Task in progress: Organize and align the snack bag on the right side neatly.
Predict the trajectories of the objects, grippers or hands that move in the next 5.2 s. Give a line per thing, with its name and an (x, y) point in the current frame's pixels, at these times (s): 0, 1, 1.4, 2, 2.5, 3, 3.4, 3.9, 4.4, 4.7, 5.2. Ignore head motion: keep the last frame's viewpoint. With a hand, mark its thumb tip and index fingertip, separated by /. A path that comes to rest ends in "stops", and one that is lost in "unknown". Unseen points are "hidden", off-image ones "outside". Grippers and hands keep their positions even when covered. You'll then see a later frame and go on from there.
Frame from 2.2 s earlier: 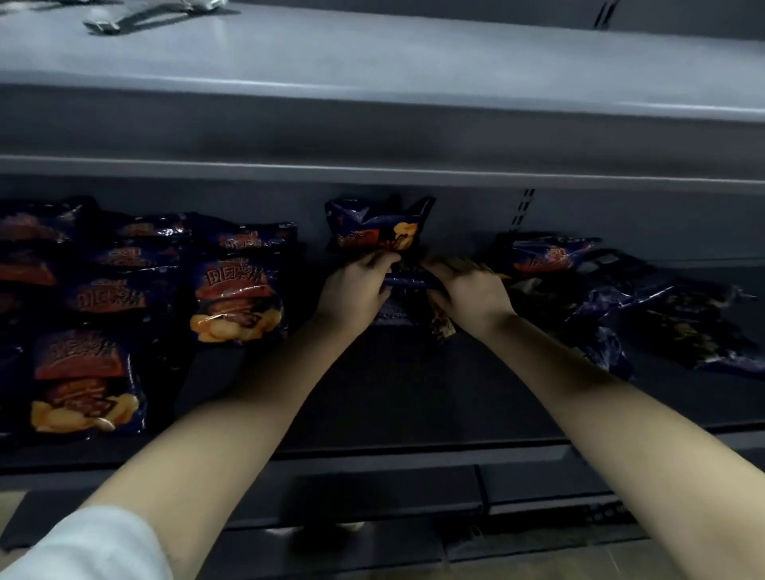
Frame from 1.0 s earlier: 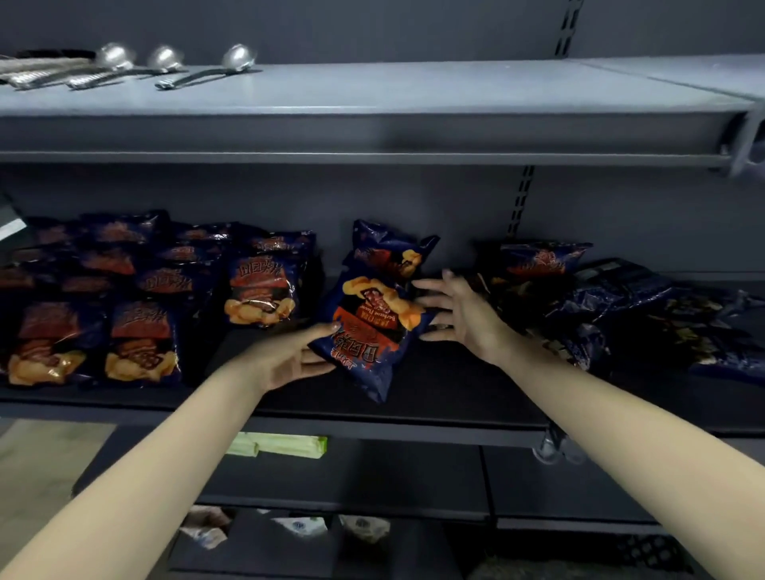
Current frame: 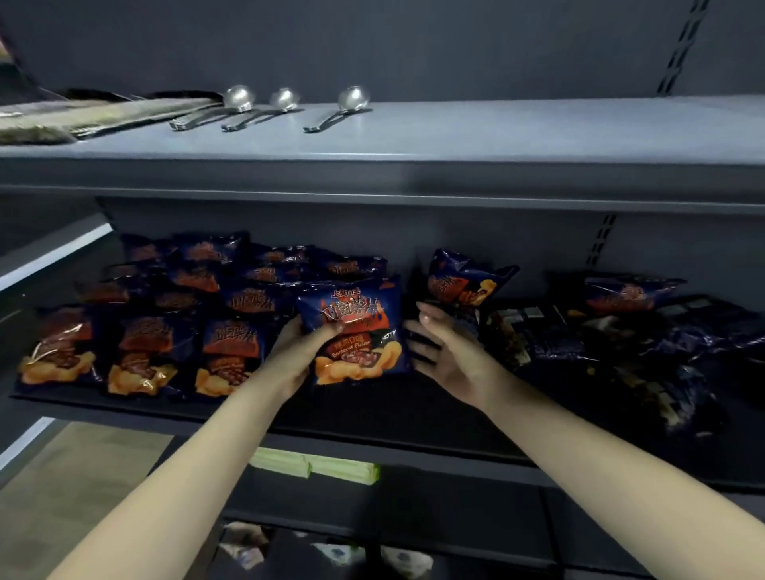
blue and orange chip bag: (353, 332) (323, 330) (320, 331) (316, 333) (322, 329) stops
blue and orange chip bag: (466, 281) (466, 281) (466, 281) (466, 281) (466, 281) (466, 281) (466, 281) (454, 292) (463, 330) (448, 306) (386, 356)
left hand: (344, 325)/(339, 309) (326, 396)/(322, 349) (325, 400)/(324, 353) (321, 397)/(334, 365) (336, 378)/(346, 347) (435, 343)/(444, 285) (445, 358)/(435, 308) (454, 342)/(436, 291) (433, 320)/(408, 291) (444, 327)/(422, 306) (385, 348)/(373, 330)
right hand: (414, 319)/(412, 302) (338, 358)/(362, 323) (345, 362)/(371, 330) (352, 354)/(370, 340) (382, 360)/(384, 335) (446, 348)/(457, 294) (449, 356)/(452, 314) (465, 345)/(460, 315) (501, 303)/(493, 300) (490, 315)/(487, 313) (409, 375)/(394, 343)

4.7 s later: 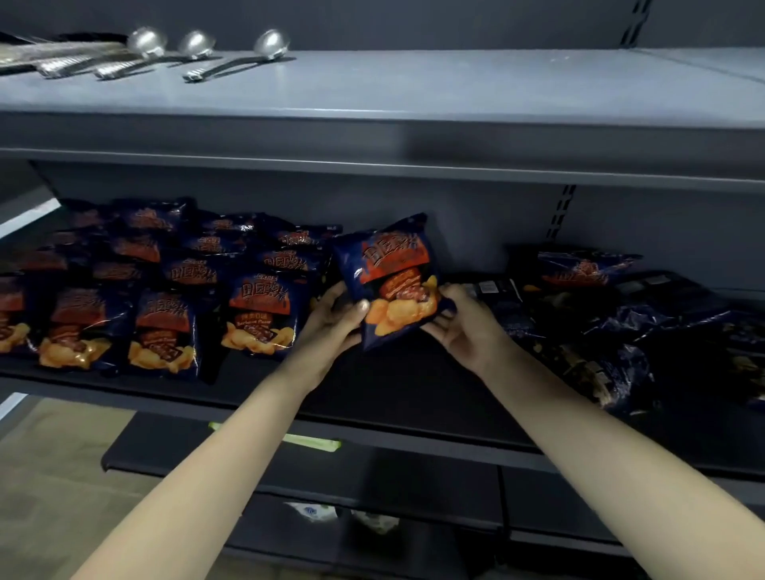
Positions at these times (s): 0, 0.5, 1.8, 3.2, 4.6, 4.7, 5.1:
blue and orange chip bag: (392, 281) (320, 332) (246, 338) stops
blue and orange chip bag: (400, 298) (400, 298) (400, 298) (397, 291) (426, 298) (414, 291) (377, 267)
left hand: (377, 303)/(362, 280) (317, 324)/(305, 305) (235, 393)/(226, 333) (384, 324)/(386, 292) (415, 297)/(400, 268) (384, 294)/(365, 265) (393, 368)/(390, 344)
right hand: (433, 291)/(430, 288) (338, 352)/(329, 319) (253, 367)/(306, 321) (404, 327)/(404, 276) (431, 328)/(440, 298) (425, 317)/(432, 292) (397, 290)/(402, 274)

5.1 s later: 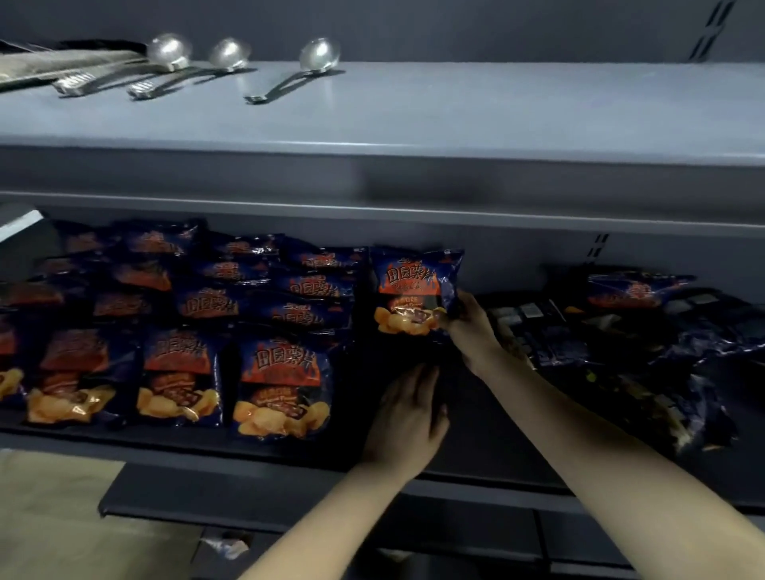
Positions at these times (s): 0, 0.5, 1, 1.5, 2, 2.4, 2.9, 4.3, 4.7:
blue and orange chip bag: (412, 292) (403, 285) (406, 270) stops
blue and orange chip bag: (535, 332) (535, 332) (517, 333) (521, 331) (517, 328) (529, 334) (531, 312) (405, 314) (406, 315)
left hand: (442, 407)/(433, 377) (439, 413)/(437, 394) (483, 394)/(477, 360) (554, 380)/(537, 315) (548, 374)/(535, 314) (548, 352)/(551, 303) (502, 310)/(464, 284) (429, 386)/(398, 356) (424, 395)/(406, 363)
right hand: (433, 316)/(436, 297) (423, 308)/(446, 287) (540, 337)/(538, 305) (552, 375)/(554, 316) (552, 363)/(545, 326) (547, 377)/(555, 319) (579, 324)/(573, 325) (414, 329)/(441, 295) (427, 350)/(461, 313)

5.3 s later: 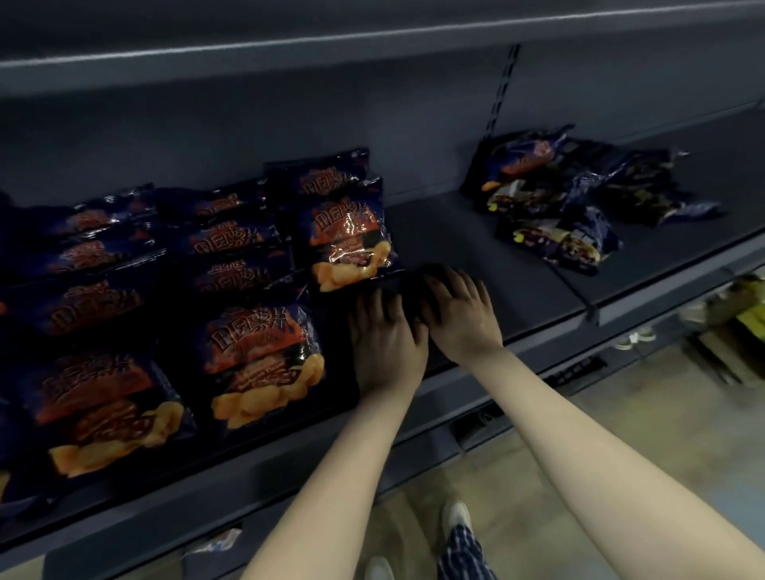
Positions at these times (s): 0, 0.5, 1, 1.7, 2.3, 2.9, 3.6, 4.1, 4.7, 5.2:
blue and orange chip bag: (521, 158) (521, 158) (521, 158) (521, 158) (521, 158) (521, 158) (521, 158) (521, 158) (521, 158) (516, 186)
left hand: (415, 321)/(393, 296) (415, 322)/(394, 296) (413, 325)/(394, 301) (406, 329)/(390, 304) (403, 320)/(387, 298) (569, 218)/(552, 171) (551, 223)/(542, 192) (551, 226)/(543, 192) (556, 207)/(544, 182) (545, 115)/(527, 126)
right hand: (422, 299)/(425, 271) (422, 298)/(425, 271) (424, 298)/(426, 270) (424, 298)/(426, 270) (440, 293)/(434, 276) (560, 212)/(547, 176) (574, 220)/(558, 195) (577, 221)/(560, 194) (576, 216)/(558, 186) (558, 179)/(563, 119)

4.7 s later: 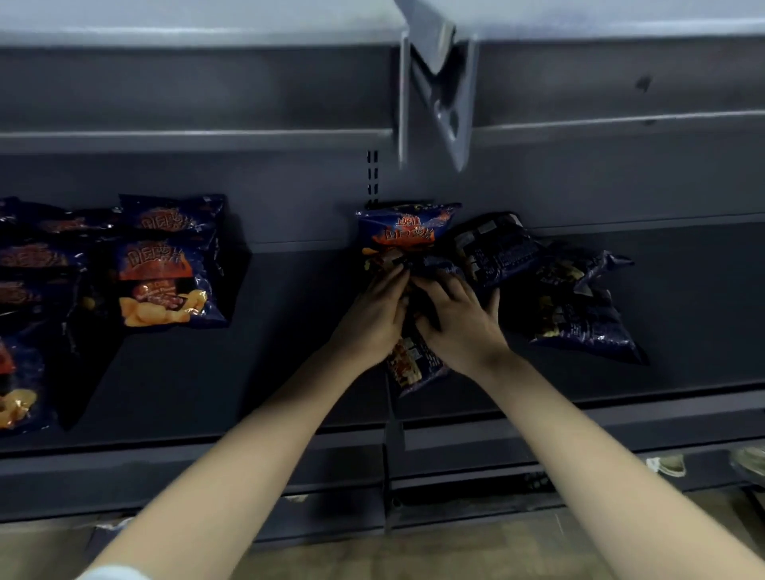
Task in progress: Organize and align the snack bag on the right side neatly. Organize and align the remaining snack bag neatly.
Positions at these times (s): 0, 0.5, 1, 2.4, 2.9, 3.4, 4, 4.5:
blue and orange chip bag: (404, 230) (338, 262) (135, 340) (170, 312) (149, 314) (145, 313) (132, 314) (132, 314)
left hand: (405, 293)/(408, 262) (288, 196)/(297, 204) (119, 275)/(129, 266) (130, 365)/(147, 343) (129, 365)/(146, 341) (128, 364)/(143, 339) (181, 338)/(193, 304) (402, 305)/(401, 268)
right hand: (418, 309)/(413, 270) (342, 267)/(366, 201) (96, 356)/(107, 313) (165, 342)/(207, 282) (132, 357)/(174, 285) (128, 354)/(185, 286) (211, 325)/(223, 267) (419, 316)/(428, 265)

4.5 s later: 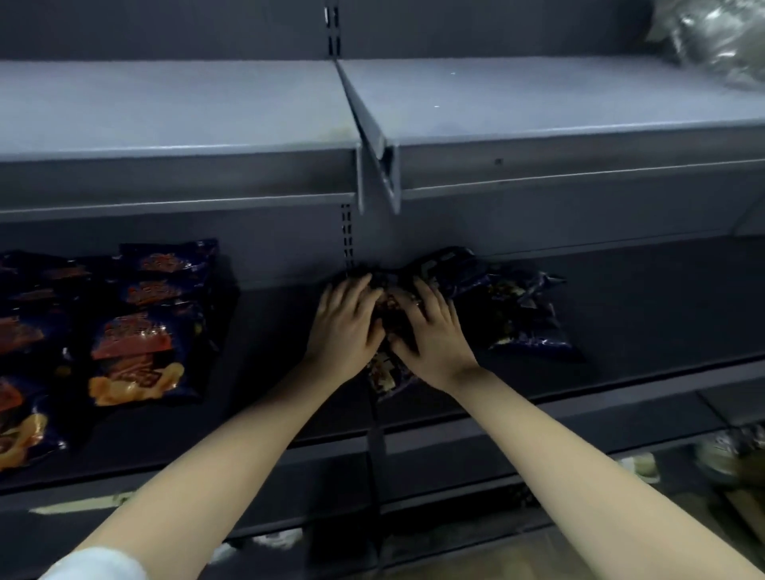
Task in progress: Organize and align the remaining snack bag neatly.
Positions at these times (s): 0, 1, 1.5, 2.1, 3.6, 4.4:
blue and orange chip bag: (392, 359) (390, 342) (206, 363) (79, 410) (83, 405) (21, 425)
left hand: (376, 324)/(374, 293) (370, 333)/(368, 309) (146, 334)/(210, 330) (57, 361)/(96, 348) (120, 468)/(87, 387) outside
right hand: (391, 333)/(396, 290) (405, 328)/(399, 302) (207, 324)/(192, 293) (35, 356)/(12, 319) (138, 424)/(180, 349) outside

